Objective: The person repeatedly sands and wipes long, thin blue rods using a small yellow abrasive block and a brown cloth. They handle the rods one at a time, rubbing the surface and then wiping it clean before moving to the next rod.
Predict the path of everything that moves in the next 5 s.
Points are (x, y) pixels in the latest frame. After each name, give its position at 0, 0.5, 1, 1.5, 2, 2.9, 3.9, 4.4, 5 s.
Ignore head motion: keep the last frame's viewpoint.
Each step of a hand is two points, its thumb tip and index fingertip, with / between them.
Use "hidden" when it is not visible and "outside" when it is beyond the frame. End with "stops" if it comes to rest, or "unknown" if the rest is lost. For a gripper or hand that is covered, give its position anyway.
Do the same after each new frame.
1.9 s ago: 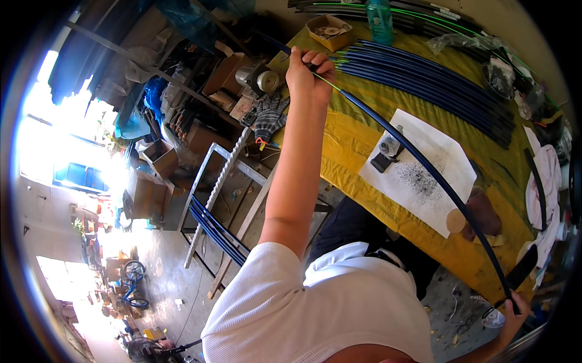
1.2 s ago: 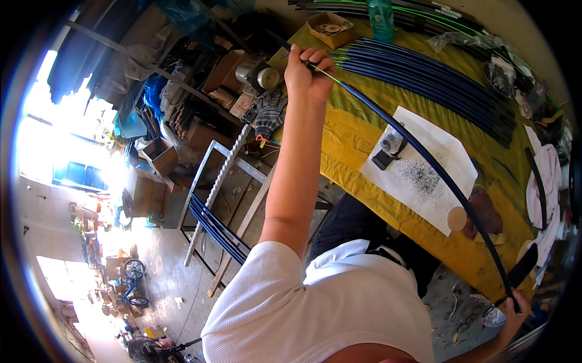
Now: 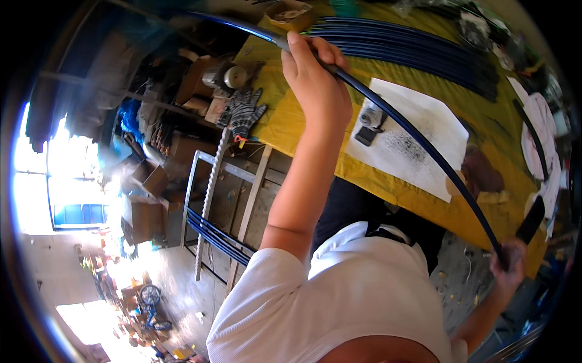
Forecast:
blue telescopic rod: (387, 107) (328, 136) (212, 232) (229, 236) (227, 233) (211, 217) stops
thick blue outer rod section: (414, 65) (414, 65) (414, 65) (414, 65) (414, 65) (407, 66) (365, 45) (222, 16) (294, 71)
blue middle rod section with gray end: hidden hidden hidden hidden hidden hidden hidden (491, 111) (508, 92)
left hand: (295, 35)/(312, 43) (379, 176)/(384, 165) (264, 255)/(271, 257) (268, 260)/(259, 265) (261, 265)/(250, 268) (237, 181)/(233, 177) (408, 63)/(423, 54) (220, 6)/(228, 9) (296, 62)/(280, 65)
right hand: (520, 263)/(508, 245) (411, 183)/(391, 166) (345, 207)/(343, 203) (357, 178)/(355, 181) (488, 110)/(489, 106) (490, 112)/(496, 106) (486, 174)/(475, 159) (532, 278)/(532, 266) (513, 234)/(509, 220)

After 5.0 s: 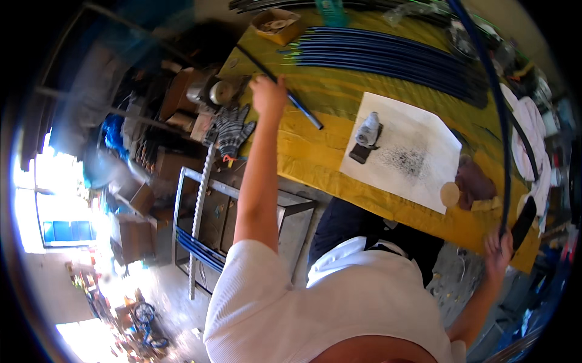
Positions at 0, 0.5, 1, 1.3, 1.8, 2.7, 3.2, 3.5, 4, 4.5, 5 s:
blue middle rod section with gray end: (498, 100) (318, 86) (205, 60) (294, 87) (334, 124) (339, 133) (323, 117) (320, 114) (330, 116) (337, 118) (337, 118)
thin blue rod section with green tip: hidden hidden (458, 131) (449, 132) (423, 100) stops
left hand: (282, 77)/(264, 81) (386, 111)/(392, 99) (176, 56)/(182, 56) (240, 67)/(256, 55) (267, 99)/(280, 86) (305, 119)/(313, 118) (279, 99)/(285, 103) (271, 96)/(274, 98) (288, 98)/(291, 96) (270, 143)/(275, 141) (306, 157)/(307, 153)
right hand: (506, 236)/(501, 223) (458, 191)/(443, 181) (529, 245)/(527, 237) (523, 198)/(519, 191) (508, 166)/(499, 139) (452, 189)/(445, 178) (430, 153)/(420, 149) (426, 135)/(414, 132) (471, 172)/(471, 168) (486, 195)/(488, 191) (496, 220)/(501, 208)

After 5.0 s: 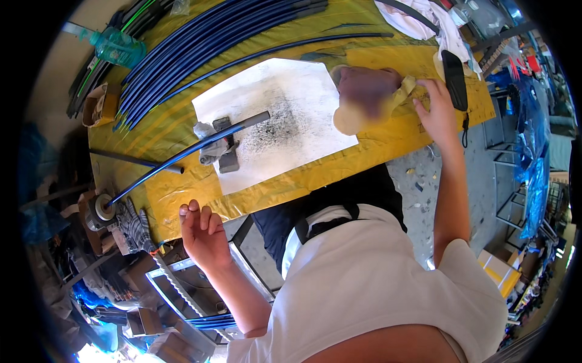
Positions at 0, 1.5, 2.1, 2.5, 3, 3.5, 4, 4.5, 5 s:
blue middle rod section with gray end: (189, 151) (189, 151) (189, 151) (184, 153) (187, 153) (184, 153) (181, 155) stops
yellow-backed sandpaper strip: (402, 93) (374, 196) (288, 105) (281, 109) (279, 112) (272, 115) (268, 115) stops
left hand: (187, 214)/(184, 210) (316, 187)/(321, 154) (290, 135)/(317, 139) (278, 127)/(304, 144) (280, 128)/(300, 137) (269, 127)/(293, 141) (265, 129)/(291, 141) (265, 130)/(288, 146) (263, 129)/(287, 148)
right hand: (424, 102)/(420, 88) (386, 209)/(419, 174) (292, 103)/(286, 95) (275, 125)/(259, 100) (275, 121)/(267, 105) (264, 127)/(258, 111) (261, 127)/(252, 113) stops

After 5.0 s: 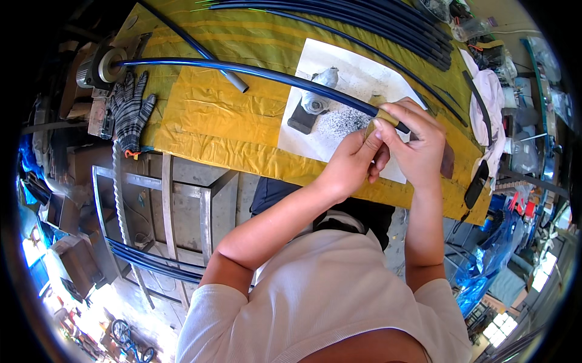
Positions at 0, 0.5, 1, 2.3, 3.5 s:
yellow-backed sandpaper strip: (385, 117) (391, 118) (400, 123) (380, 106) (393, 114)
left hand: (380, 126)/(382, 155) (387, 127)/(386, 158) (396, 132)/(395, 162) (378, 116)/(380, 145) (391, 123)/(394, 151)
right hand: (381, 124)/(385, 107) (388, 126)/(394, 110) (397, 131)/(404, 114) (378, 114)/(382, 97) (390, 120)/(395, 104)

